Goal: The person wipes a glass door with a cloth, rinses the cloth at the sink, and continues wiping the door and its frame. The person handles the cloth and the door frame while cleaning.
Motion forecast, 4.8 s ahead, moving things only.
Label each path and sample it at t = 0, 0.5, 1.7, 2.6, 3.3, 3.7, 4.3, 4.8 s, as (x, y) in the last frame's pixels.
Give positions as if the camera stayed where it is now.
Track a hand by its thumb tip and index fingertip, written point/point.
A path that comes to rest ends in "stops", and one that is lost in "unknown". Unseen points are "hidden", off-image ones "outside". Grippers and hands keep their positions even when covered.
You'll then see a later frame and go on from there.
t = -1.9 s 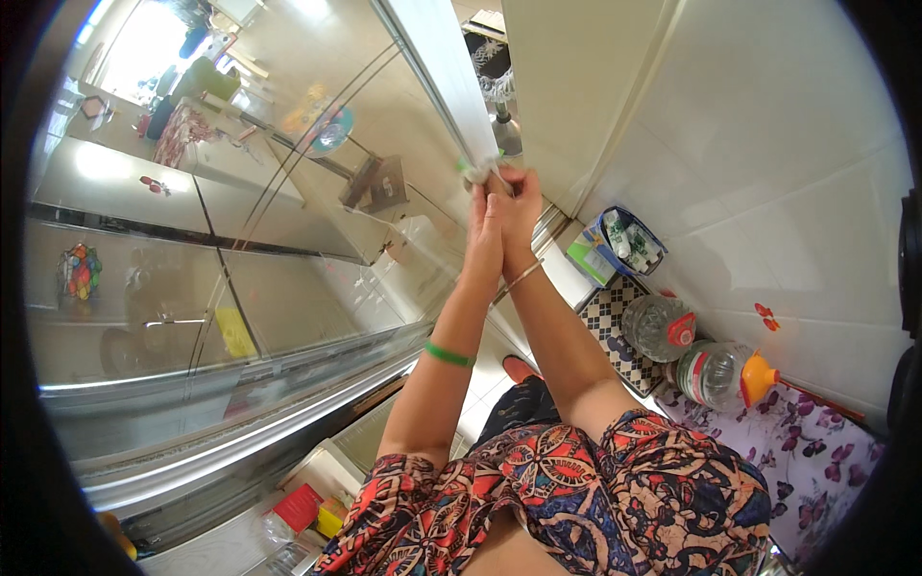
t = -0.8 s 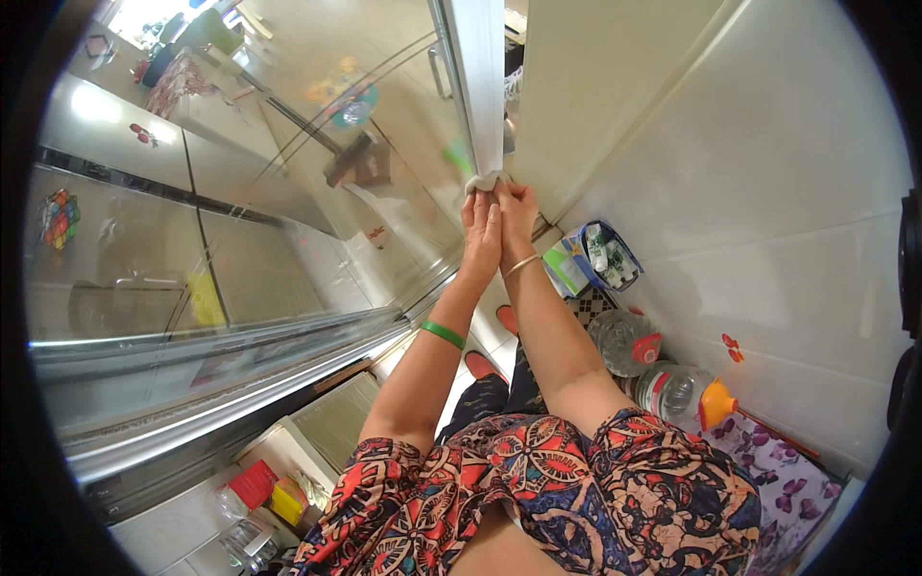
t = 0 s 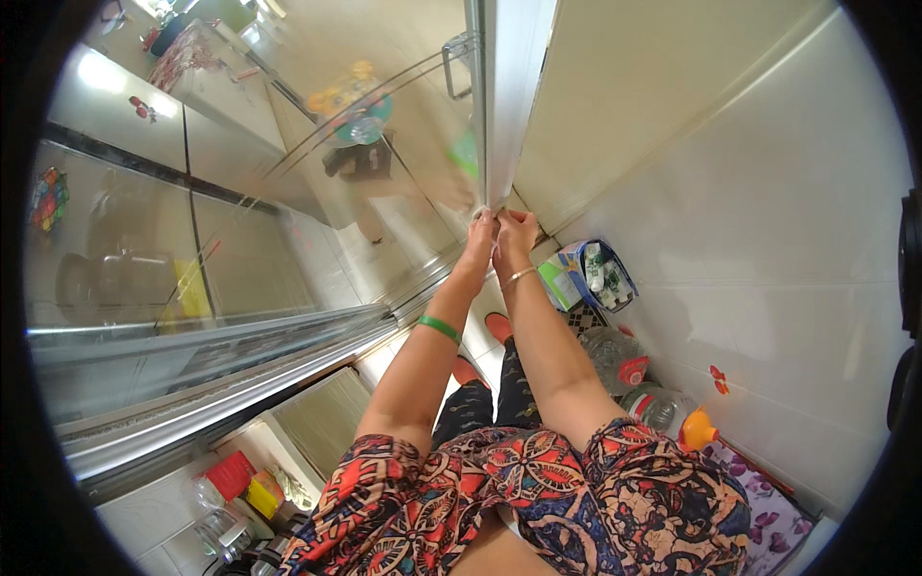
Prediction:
light grey cleaning cloth: (493, 216) (489, 77) (474, 172) (505, 194) (507, 193) (530, 166) (515, 183) (523, 166)
left hand: (486, 207)/(493, 209) (462, 123)/(489, 90) (457, 235)/(465, 177) (495, 197)/(507, 196) (489, 222)/(498, 214) (469, 242)/(491, 239) (498, 206)/(503, 185) (524, 210)/(517, 175)
right hand: (501, 200)/(509, 208) (509, 85)/(530, 91) (471, 177)/(492, 196) (507, 193)/(512, 195) (508, 192)/(513, 192) (535, 149)/(546, 151) (514, 181)/(520, 179) (529, 164)/(542, 158)

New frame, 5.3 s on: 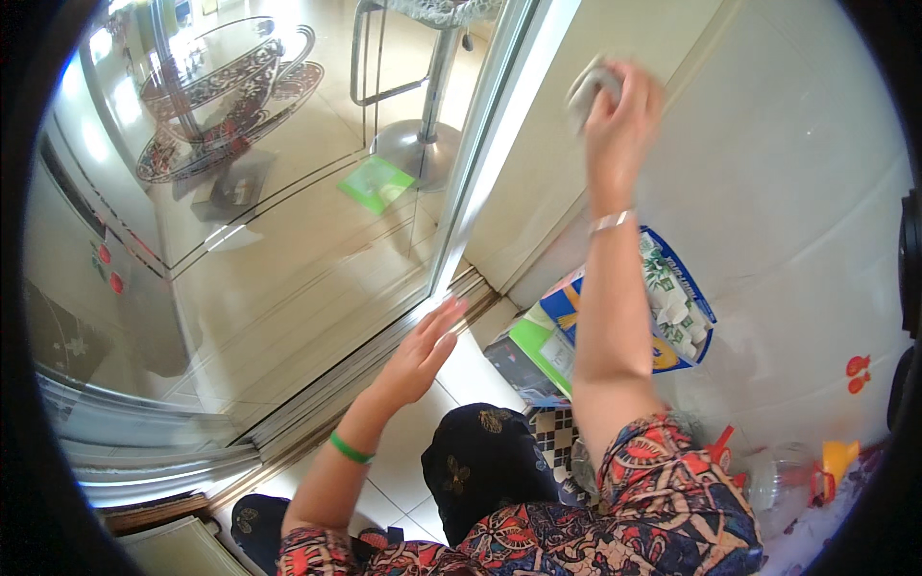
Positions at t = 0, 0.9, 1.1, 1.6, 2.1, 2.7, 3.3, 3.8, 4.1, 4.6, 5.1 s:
light grey cleaning cloth: (591, 89) (534, 169) (559, 124) (544, 148) (557, 151) (550, 146) (610, 43) outside outside outside outside
left hand: (452, 337)/(459, 306) (422, 372)/(435, 346) (410, 369)/(424, 345) (401, 362)/(417, 337) (412, 367)/(425, 340) (430, 365)/(443, 337) (410, 353)/(422, 323) (429, 324)/(445, 297) (416, 236)/(450, 204) (383, 216)/(435, 179) (350, 249)/(402, 208)
right hand: (597, 101)/(600, 81) (555, 159)/(548, 151) (573, 121)/(565, 110) (567, 145)/(562, 131) (576, 148)/(572, 129) (571, 148)/(568, 131) (631, 33)/(636, 17) outside outside outside outside

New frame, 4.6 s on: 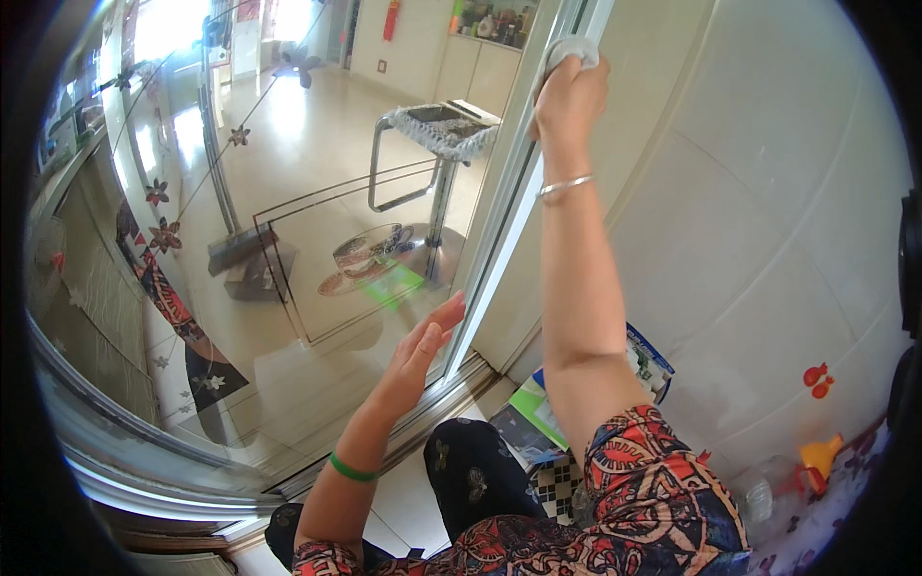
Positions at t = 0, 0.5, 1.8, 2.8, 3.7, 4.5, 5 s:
light grey cleaning cloth: (569, 55) (552, 120) (424, 386) (385, 413) (197, 365) (301, 483) (301, 489)
left hand: (435, 325)/(458, 298) (414, 342)/(437, 316) (355, 489)/(355, 472) (342, 531)/(339, 529) (348, 513)/(353, 511) (374, 538)/(369, 530) (379, 529)/(374, 526)
right hand: (569, 68)/(582, 61) (570, 114)/(603, 77) (433, 383)/(436, 387) (395, 405)/(388, 406) (178, 425)/(170, 410) (314, 493)/(302, 487) (309, 505)/(292, 498)

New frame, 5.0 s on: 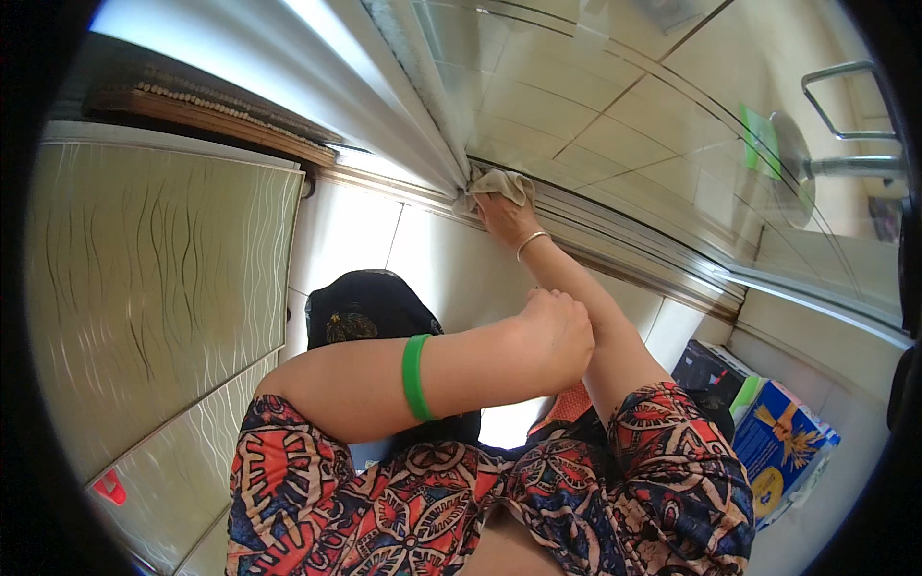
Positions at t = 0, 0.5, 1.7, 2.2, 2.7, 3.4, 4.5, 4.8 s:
light grey cleaning cloth: (497, 187) (514, 189) (544, 204) (494, 194) (482, 189) (607, 237) stops
left hand: (560, 349)/(555, 334) (476, 243)/(478, 205) (440, 202)/(449, 174) (446, 197)/(456, 164) (454, 201)/(463, 165) (469, 199)/(474, 166) (489, 200)/(499, 166) (482, 199)/(494, 161)
right hand: (483, 209)/(476, 186) (498, 210)/(490, 195) (533, 220)/(524, 204) (493, 221)/(485, 211) (457, 217)/(452, 204) (621, 273)/(616, 258) (587, 245)/(589, 238) (614, 259)/(614, 254)

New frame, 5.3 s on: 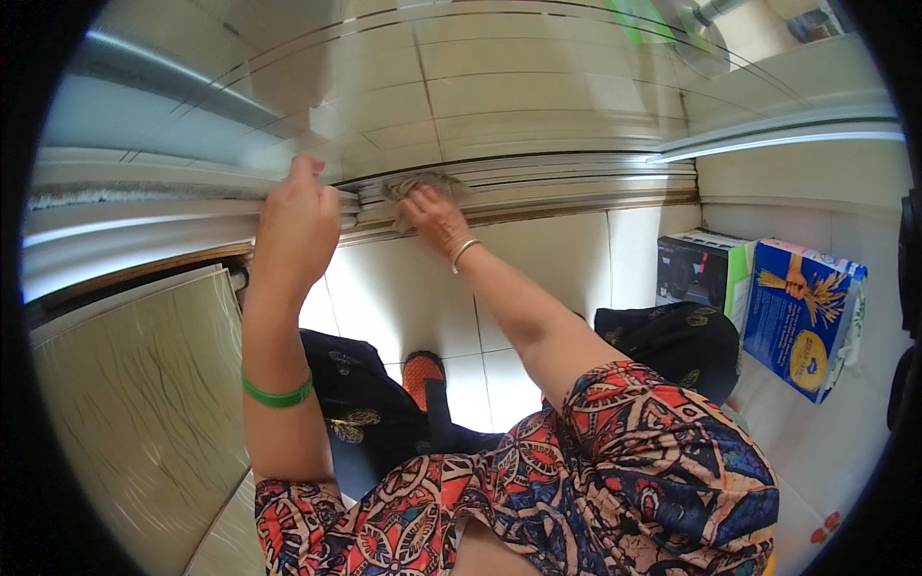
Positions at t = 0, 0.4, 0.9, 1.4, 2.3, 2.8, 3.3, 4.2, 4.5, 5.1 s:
light grey cleaning cloth: (421, 190) (565, 175) (564, 171) (620, 164) (652, 159) (417, 191) (424, 189) (405, 212) (406, 206) (370, 230)
left hand: (318, 187)/(312, 168) (322, 164)/(329, 152) (318, 168)/(322, 151) (325, 176)/(321, 150) (492, 215)/(497, 175) (524, 281)/(531, 219) (516, 276)/(513, 211) (518, 309)/(514, 268) (309, 286)/(316, 268) (345, 265)/(325, 233)
right hand: (415, 213)/(406, 205) (572, 176)/(569, 162) (570, 178)/(573, 169) (626, 164)/(639, 166) (653, 158)/(664, 163) (407, 186)/(417, 187) (430, 200)/(414, 180) (431, 220)/(405, 215) (412, 231)/(387, 222) (345, 254)/(333, 230)

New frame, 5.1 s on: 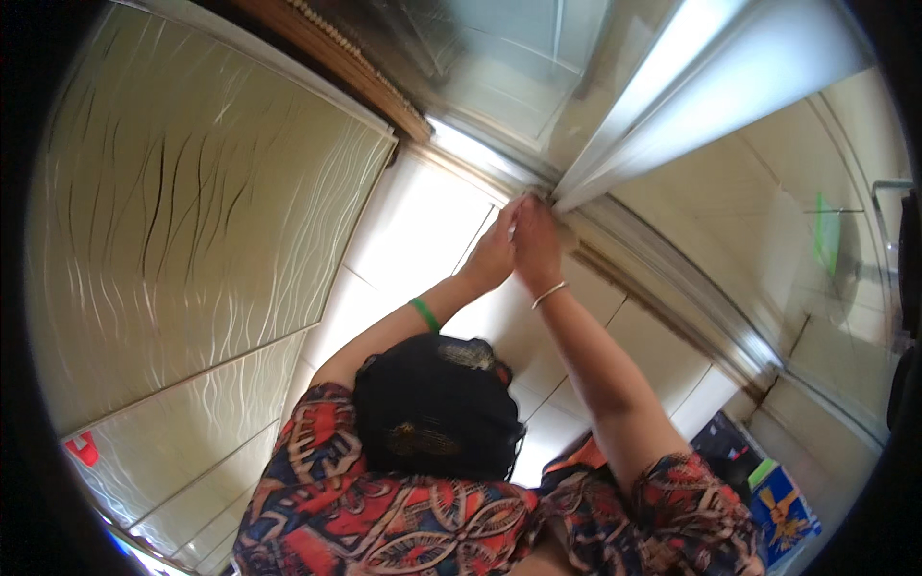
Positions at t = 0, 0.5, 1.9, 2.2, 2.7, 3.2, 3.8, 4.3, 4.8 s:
light grey cleaning cloth: (553, 222) (472, 153) (488, 166) (493, 170) (491, 175) (493, 181) (429, 151) (408, 178) (399, 176)
left hand: (513, 232)/(522, 191) (467, 178)/(461, 152) (483, 176)/(492, 158) (527, 201)/(534, 190) (499, 188)/(516, 177) (529, 209)/(543, 195) (419, 164)/(418, 143) (436, 192)/(422, 167) (399, 192)/(384, 168)
right hand: (514, 220)/(522, 192) (470, 178)/(472, 153) (605, 297)/(592, 259) (601, 295)/(589, 260) (621, 289)/(611, 261) (614, 290)/(601, 265) (585, 305)/(572, 285) (595, 306)/(584, 286) (591, 318)/(581, 300)

